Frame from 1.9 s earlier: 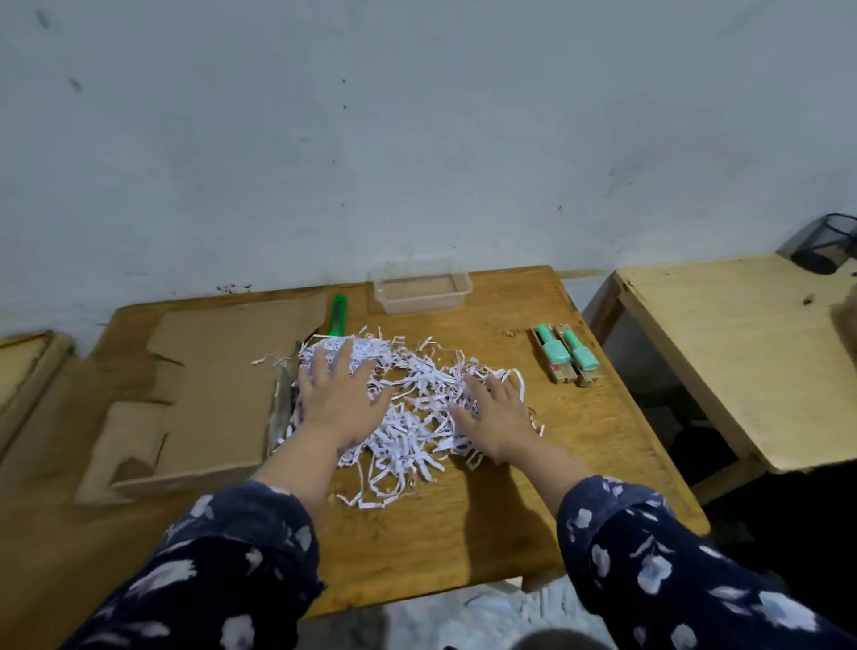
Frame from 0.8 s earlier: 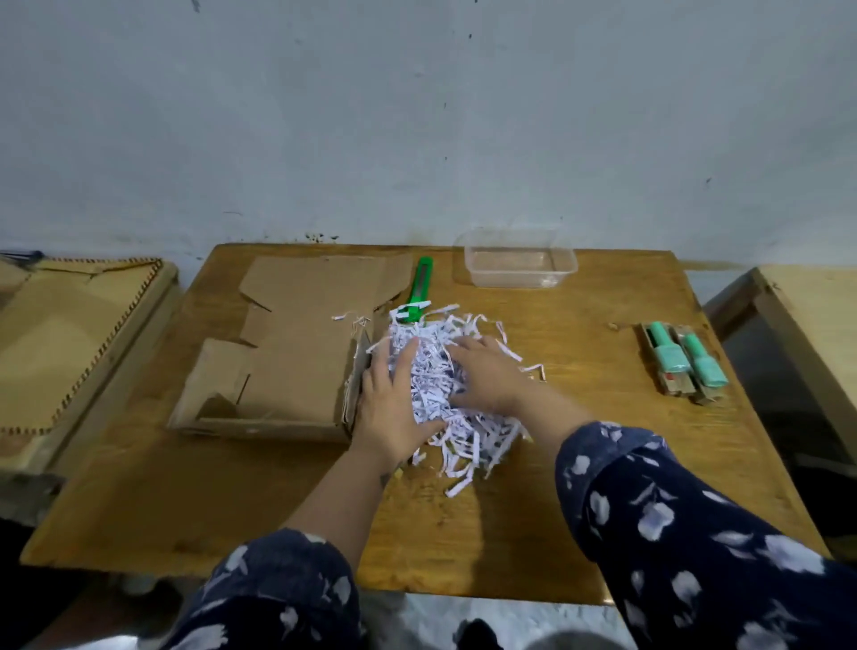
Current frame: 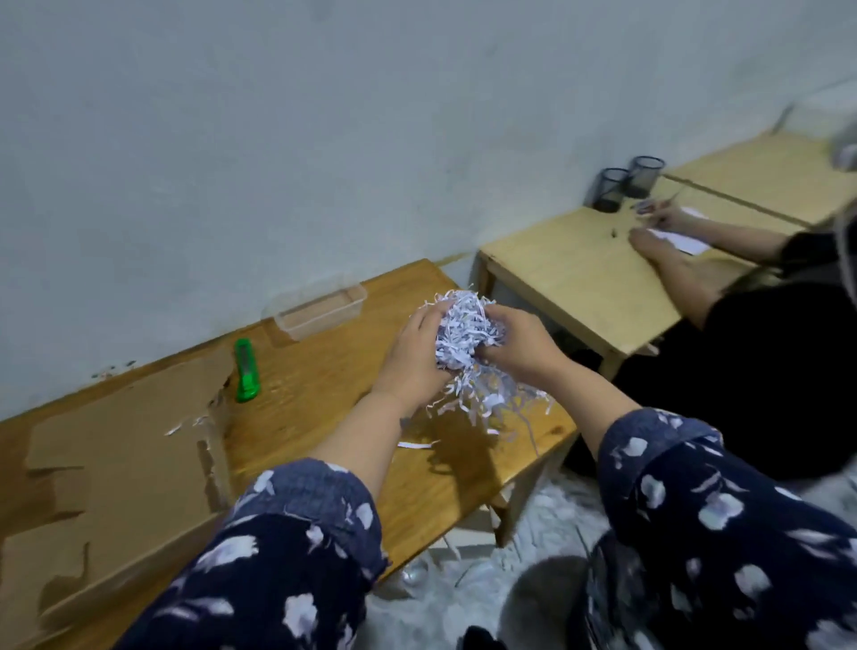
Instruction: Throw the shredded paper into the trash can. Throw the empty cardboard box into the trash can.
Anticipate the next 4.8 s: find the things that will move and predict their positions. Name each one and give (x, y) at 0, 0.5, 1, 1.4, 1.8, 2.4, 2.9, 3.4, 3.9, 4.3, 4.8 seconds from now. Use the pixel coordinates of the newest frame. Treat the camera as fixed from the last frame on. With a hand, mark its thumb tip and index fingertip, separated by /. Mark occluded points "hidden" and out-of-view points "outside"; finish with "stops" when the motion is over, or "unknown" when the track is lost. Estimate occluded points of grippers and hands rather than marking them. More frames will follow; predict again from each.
pile of white shredded paper: (469, 348) (777, 486) (759, 647) outside (673, 646) outside stops
single white paper strip: (416, 445) (416, 445) (416, 445) (416, 445) (416, 445) (416, 445) (416, 445) (407, 456) (397, 467) (483, 460) (717, 537)
left hand: (458, 373)/(450, 302) (733, 492)/(753, 417) outside/(744, 591) outside/(675, 640) outside/(682, 649) (731, 529)/(715, 506) (481, 405)/(471, 387) (351, 463)/(337, 429) (351, 464)/(334, 432) (409, 457)/(388, 428) (563, 444)/(541, 409)
right hand: (477, 355)/(465, 325) (769, 491)/(770, 457) outside/(766, 627) outside outside (754, 523)/(741, 508) (503, 403)/(493, 389) (366, 457)/(348, 440) (407, 450)/(392, 456) (479, 417)/(470, 421) (712, 498)/(706, 497)

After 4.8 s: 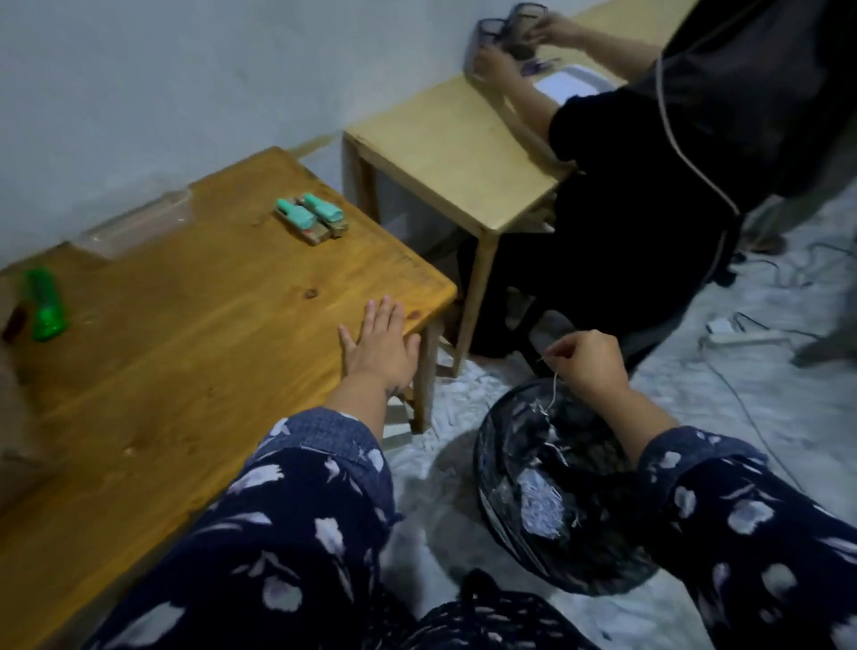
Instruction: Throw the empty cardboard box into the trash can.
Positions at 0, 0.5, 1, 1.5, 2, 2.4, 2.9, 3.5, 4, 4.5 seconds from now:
single white paper strip: (553, 389) (607, 450) hidden hidden hidden hidden hidden hidden hidden hidden
open brown cardboard box: (16, 429) (16, 429) (16, 429) (16, 429) (16, 429) outside outside (175, 354) (596, 422) (581, 473)
left hand: (415, 330)/(397, 299) (426, 336)/(400, 298) (425, 344)/(402, 303) (223, 389)/(211, 357) outside outside outside (6, 362)/(1, 318) (544, 370)/(546, 352) (556, 433)/(558, 432)
right hand: (551, 356)/(548, 356) (642, 406)/(618, 397) (603, 387)/(584, 376) (368, 340)/(355, 338) outside outside outside (255, 320)/(238, 265) (690, 442)/(701, 404) (634, 503)/(640, 477)

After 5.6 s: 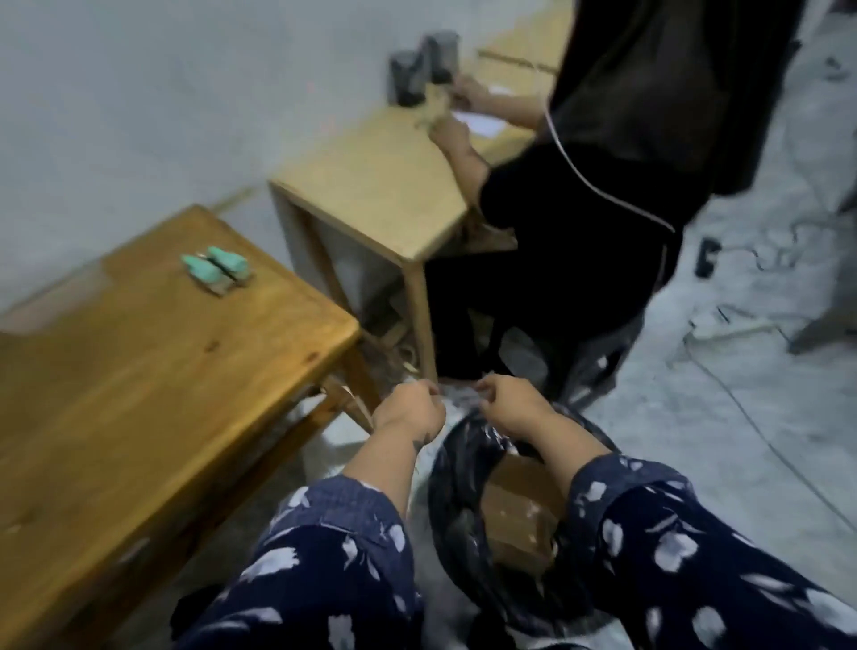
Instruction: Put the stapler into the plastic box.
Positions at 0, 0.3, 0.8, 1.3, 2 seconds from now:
pair of mint green staplers: (217, 269) (217, 269) (217, 269) (199, 259) (27, 303)
left hand: (437, 396)/(440, 389) (264, 345)/(275, 336) (59, 318)/(49, 301) (36, 305)/outside (38, 299)/outside
right hand: (481, 399)/(474, 387) (319, 340)/(313, 331) (189, 290)/(212, 256) (184, 274)/(220, 245) (39, 312)/(25, 300)

